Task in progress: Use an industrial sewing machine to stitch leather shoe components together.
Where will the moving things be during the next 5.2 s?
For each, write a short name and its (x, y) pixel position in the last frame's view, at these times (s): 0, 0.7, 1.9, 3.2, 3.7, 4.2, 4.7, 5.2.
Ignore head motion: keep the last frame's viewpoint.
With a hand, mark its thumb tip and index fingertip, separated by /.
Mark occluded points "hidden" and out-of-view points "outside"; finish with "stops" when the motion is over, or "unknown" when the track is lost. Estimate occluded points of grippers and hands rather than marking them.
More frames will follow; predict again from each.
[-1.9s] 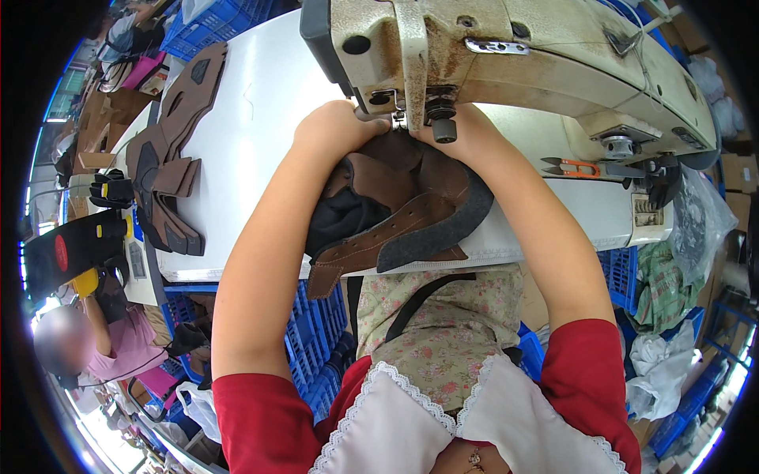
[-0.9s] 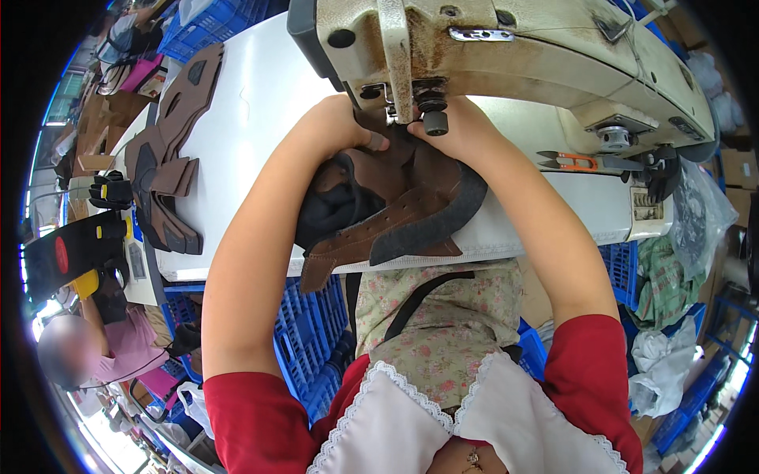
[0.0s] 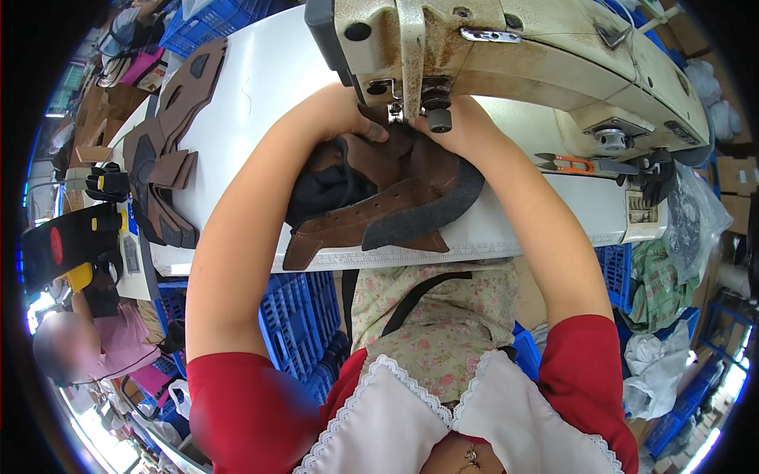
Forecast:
brown leather shoe upper: (374, 187) (371, 189) (362, 181) (345, 161) (333, 155) (328, 146) (327, 145) (320, 130)
dark grey curved strip: (434, 216) (434, 217) (415, 216) (385, 144) (397, 152) (403, 177) (401, 186) (390, 172)
left hand: (382, 139)/(383, 111) (381, 139)/(387, 106) (371, 152)/(365, 105) (382, 261)/(381, 237) (414, 160)/(408, 135) (401, 176)/(411, 149) (401, 178)/(410, 154) (392, 167)/(400, 148)
right hand: (413, 124)/(415, 109) (414, 123)/(418, 113) (408, 131)/(420, 113) (443, 140)/(441, 135) (436, 146)/(427, 128) (446, 166)/(428, 143) (451, 174)/(423, 148) (440, 176)/(417, 146)

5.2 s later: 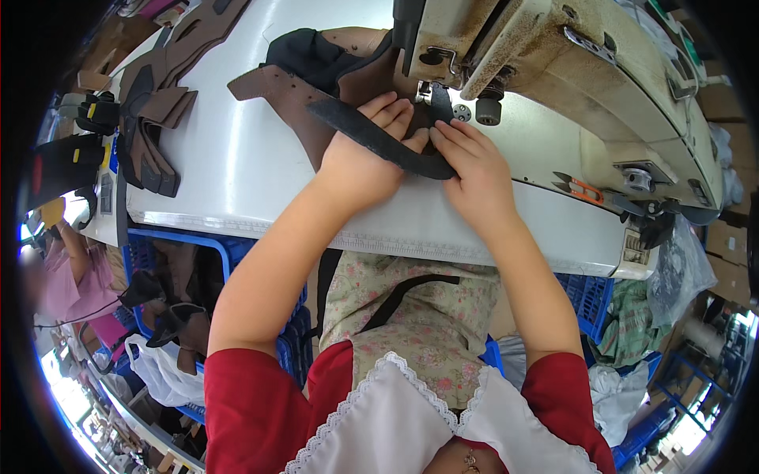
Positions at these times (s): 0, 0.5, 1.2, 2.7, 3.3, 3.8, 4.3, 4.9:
brown leather shoe upper: (338, 92) (343, 82) (345, 71) (344, 49) (354, 70) (345, 58) (343, 56) (340, 44)
dark grey curved strip: (401, 154) (396, 143) (392, 139) (390, 133) (373, 141) (379, 155) (376, 154) (382, 140)
left hand: (405, 149)/(419, 131) (399, 147)/(416, 134) (389, 139)/(412, 132) (376, 120)/(405, 115) (335, 192)/(349, 171) (359, 130)/(393, 120) (362, 127)/(393, 127) (366, 112)/(393, 112)
right hand: (453, 171)/(437, 134) (448, 170)/(438, 135) (444, 167)/(431, 137) (435, 154)/(428, 125) (424, 156)/(424, 128) (419, 171)/(412, 144) (407, 176)/(413, 146) (404, 162)/(419, 128)

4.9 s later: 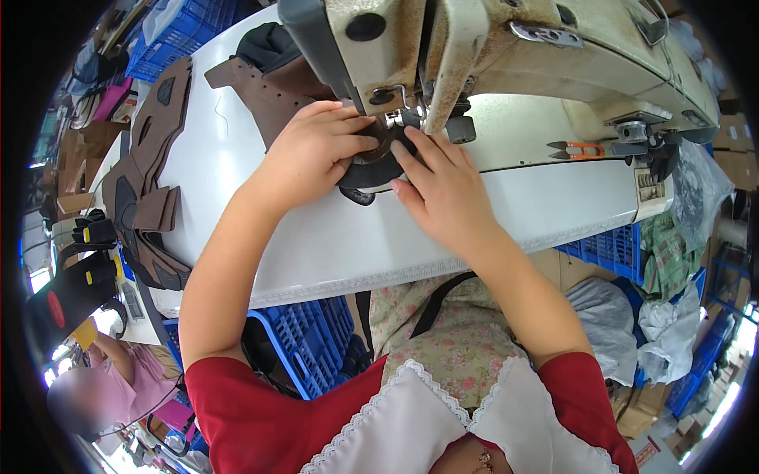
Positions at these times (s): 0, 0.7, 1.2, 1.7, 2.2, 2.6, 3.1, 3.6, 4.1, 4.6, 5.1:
brown leather shoe upper: (291, 97) (281, 99) (272, 109) (269, 124) (268, 138) (276, 143) (272, 133) (270, 149) (276, 164) (286, 178) (297, 185)
dark grey curved strip: (370, 175) (372, 162) (375, 156) (380, 153) (383, 147) (336, 159) (345, 157) (358, 167) (367, 168) (380, 165) (383, 170)
left hand: (344, 153)/(370, 143) (345, 147)/(365, 137) (344, 148)/(364, 138) (351, 146)/(368, 137) (356, 139)/(368, 132) (317, 218)/(324, 192) (310, 178)/(329, 154) (324, 200)/(334, 182) (345, 205)/(346, 189) (370, 205)/(366, 189) (378, 218)/(377, 193)
right hand: (398, 188)/(401, 150) (396, 192)/(401, 154) (394, 190)/(405, 151) (395, 189)/(410, 151) (390, 185)/(408, 142) (384, 175)/(377, 150) (388, 173)/(381, 146) (393, 181)/(387, 156) (394, 181)/(389, 152) (403, 171)/(398, 145) (400, 174)/(391, 150)

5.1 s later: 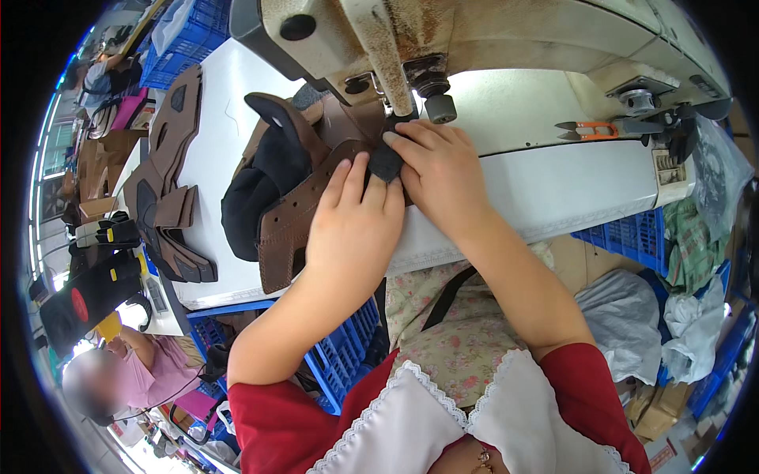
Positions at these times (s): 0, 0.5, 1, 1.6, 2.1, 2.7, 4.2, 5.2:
brown leather shoe upper: (302, 178) (298, 169) (314, 154) (315, 153) (318, 156) (318, 152) (319, 142) (327, 138)
dark grey curved strip: (387, 159) (385, 160) (389, 166) (394, 166) (404, 154) (406, 148) (413, 134) (413, 133)
left hand: (382, 206)/(380, 181) (330, 200)/(340, 146) (337, 201)/(361, 154) (343, 199)/(363, 158) (352, 192)/(371, 152) (355, 189)/(375, 149) (368, 170)/(382, 134) (371, 172)/(381, 147)
right hand: (404, 163)/(393, 138) (406, 163)/(393, 139) (407, 163)/(396, 141) (414, 170)/(402, 144) (422, 161)/(407, 136) (427, 163)/(408, 151) (434, 136)/(414, 127) (430, 142)/(411, 132)

